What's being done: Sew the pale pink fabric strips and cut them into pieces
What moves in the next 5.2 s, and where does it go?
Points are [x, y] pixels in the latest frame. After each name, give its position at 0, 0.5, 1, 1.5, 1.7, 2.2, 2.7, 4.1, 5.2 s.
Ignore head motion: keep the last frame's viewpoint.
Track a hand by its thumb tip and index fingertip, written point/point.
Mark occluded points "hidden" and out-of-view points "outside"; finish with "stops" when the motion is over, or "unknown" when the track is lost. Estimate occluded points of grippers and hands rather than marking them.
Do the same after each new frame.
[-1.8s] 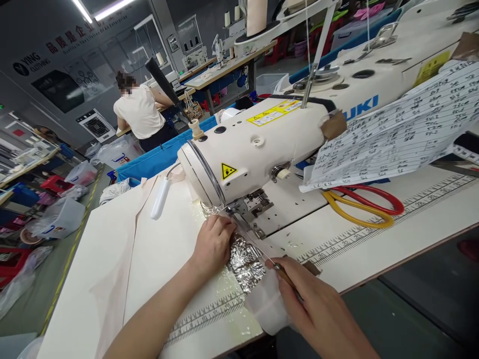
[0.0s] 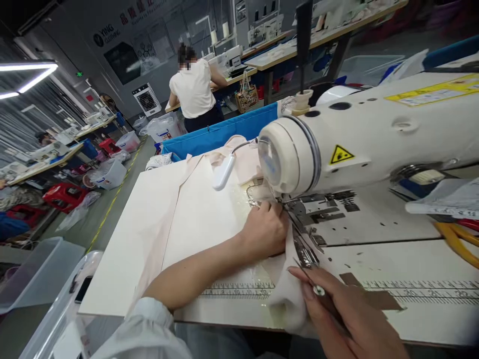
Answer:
wooden-handled awl: [320, 293] hidden hidden hidden hidden hidden hidden [376, 322] [331, 283]
pale pink fabric strip: [288, 284] [297, 264] [289, 251] [289, 251] [288, 250] [288, 250] [284, 250] [326, 295] [314, 283]
left hand: [287, 225]/[281, 221] [277, 212]/[281, 218] [278, 210]/[281, 218] [279, 212]/[279, 214] [276, 211]/[279, 215] [280, 212]/[280, 213] [273, 210]/[279, 214] [286, 241]/[300, 226] [292, 251]/[302, 229]
right hand: [308, 293]/[292, 273] [335, 260]/[319, 246] [324, 249]/[307, 235] [322, 248]/[306, 232] [327, 250]/[307, 233] [321, 248]/[306, 234] [318, 248]/[305, 234] [406, 340]/[361, 314] [359, 299]/[332, 286]

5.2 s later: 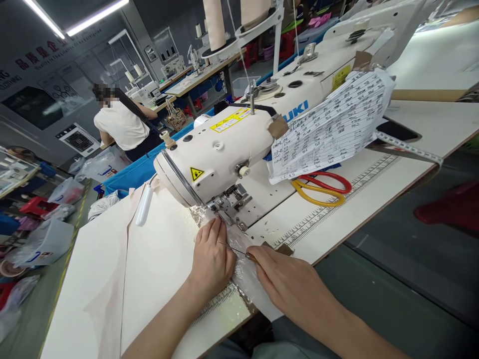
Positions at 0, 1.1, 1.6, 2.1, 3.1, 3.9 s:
wooden-handled awl: [251, 257] [259, 265] [285, 254] [286, 253] [261, 253] hidden
pale pink fabric strip: [243, 264] [240, 255] [238, 249] [207, 223] [195, 211] [186, 202]
left hand: [225, 244]/[227, 222] [228, 242]/[227, 223] [230, 246]/[228, 226] [232, 246]/[229, 227] [228, 239]/[224, 220] [218, 236]/[221, 220]
right hand: [266, 260]/[252, 260] [266, 266]/[255, 265] [282, 256]/[276, 252] [282, 257]/[274, 251] [255, 255]/[244, 247] [232, 246]/[230, 242]

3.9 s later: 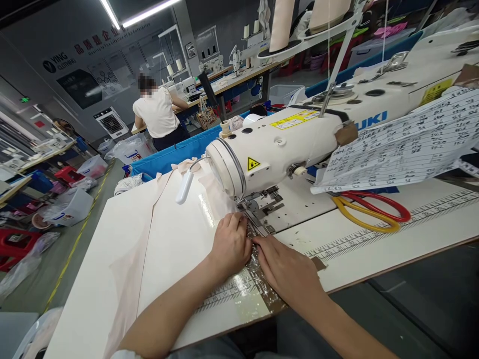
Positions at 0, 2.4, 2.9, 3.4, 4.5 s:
red and yellow scissors: [367, 211] hidden hidden [362, 252] hidden
pale pink fabric strip: [216, 194] [228, 192] [230, 190] [216, 188] outside
left hand: [245, 234]/[249, 220] [228, 197]/[229, 199] [229, 197]/[231, 199] [212, 199]/[215, 201] outside

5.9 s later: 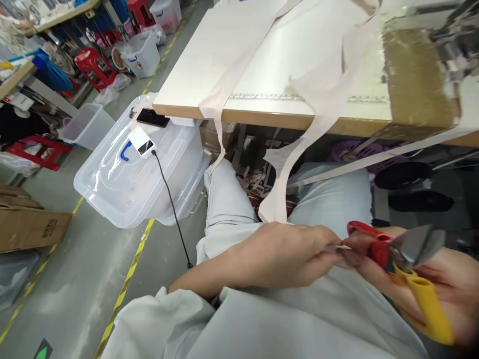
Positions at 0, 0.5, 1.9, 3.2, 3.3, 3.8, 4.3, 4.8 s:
red and yellow scissors: hidden [381, 230] [365, 218] hidden hidden hidden [376, 204] [335, 187]
pale pink fabric strip: [288, 170] [339, 114] [337, 96] [328, 126] [329, 120] [327, 78] [301, 98] [297, 103]
left hand: [333, 257]/[338, 252] [351, 196]/[325, 210] [340, 178]/[310, 195] [383, 19]/[391, 13] [380, 18]/[389, 13] [322, 104]/[294, 125] [299, 164]/[282, 178] [290, 163]/[277, 180]

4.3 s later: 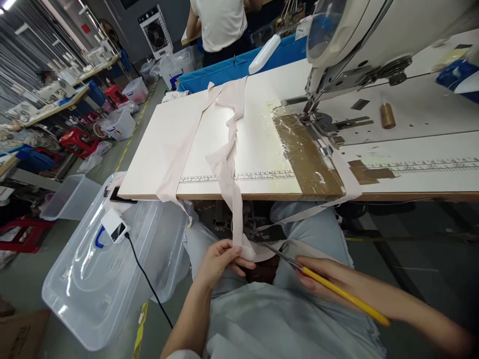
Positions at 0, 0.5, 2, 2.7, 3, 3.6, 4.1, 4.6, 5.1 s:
red and yellow scissors: [318, 278] [282, 261] [334, 285] [345, 266] [293, 250] [302, 265] [310, 277] [297, 269] [292, 270]
pale pink fabric strip: [231, 179] [229, 183] [218, 155] [230, 161] [230, 165] [224, 165] [226, 165] [227, 169] [226, 170]
left hand: [243, 246]/[240, 252] [236, 246]/[237, 255] [203, 237]/[200, 246] [268, 239]/[264, 250] [272, 238]/[274, 244] [220, 227]/[217, 230] [249, 251]/[247, 259] stops
right hand: [293, 277]/[305, 284] [263, 268]/[283, 261] [307, 282]/[333, 292] [308, 256]/[308, 251] [264, 245]/[277, 243] unknown

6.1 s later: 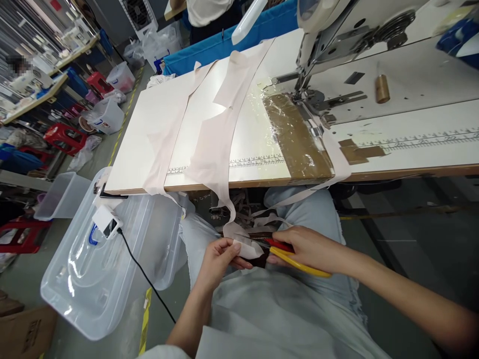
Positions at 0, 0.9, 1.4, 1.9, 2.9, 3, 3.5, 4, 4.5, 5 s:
red and yellow scissors: [281, 252] hidden hidden [301, 261] [272, 253] [266, 252] [293, 260] [330, 260] [305, 261] [294, 255]
pale pink fabric strip: [214, 155] [219, 179] [214, 170] [224, 173] [223, 173] [223, 174] [223, 173] [216, 157] [218, 154] [218, 152]
left hand: [243, 242]/[242, 250] [231, 108]/[228, 115] [215, 216]/[213, 223] [232, 241]/[234, 247] [229, 243]/[231, 251] [231, 244]/[233, 252] [223, 207]/[220, 203] [222, 245]/[224, 243] [254, 240]/[251, 250] [245, 234]/[244, 244]

